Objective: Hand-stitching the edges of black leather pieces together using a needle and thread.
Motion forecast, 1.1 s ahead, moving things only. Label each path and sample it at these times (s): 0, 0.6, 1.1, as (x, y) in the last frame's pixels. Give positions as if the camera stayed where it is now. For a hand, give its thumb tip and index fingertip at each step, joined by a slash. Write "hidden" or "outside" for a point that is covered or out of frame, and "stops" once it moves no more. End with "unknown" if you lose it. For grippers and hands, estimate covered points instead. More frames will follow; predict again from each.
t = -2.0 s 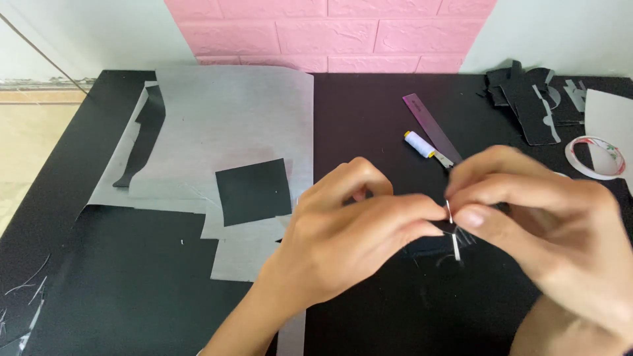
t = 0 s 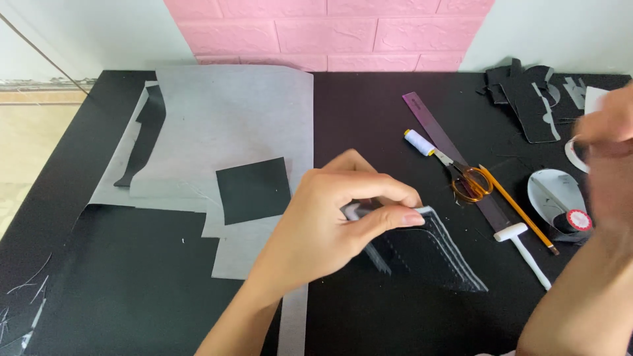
black leather piece with stitched edges: (420, 247) (453, 226) (406, 210)
left hand: (419, 221)/(422, 216) (481, 283)/(464, 197) (410, 205)/(428, 187)
right hand: (620, 104)/(593, 133) (508, 198)/(502, 206) (487, 186)/(475, 187)

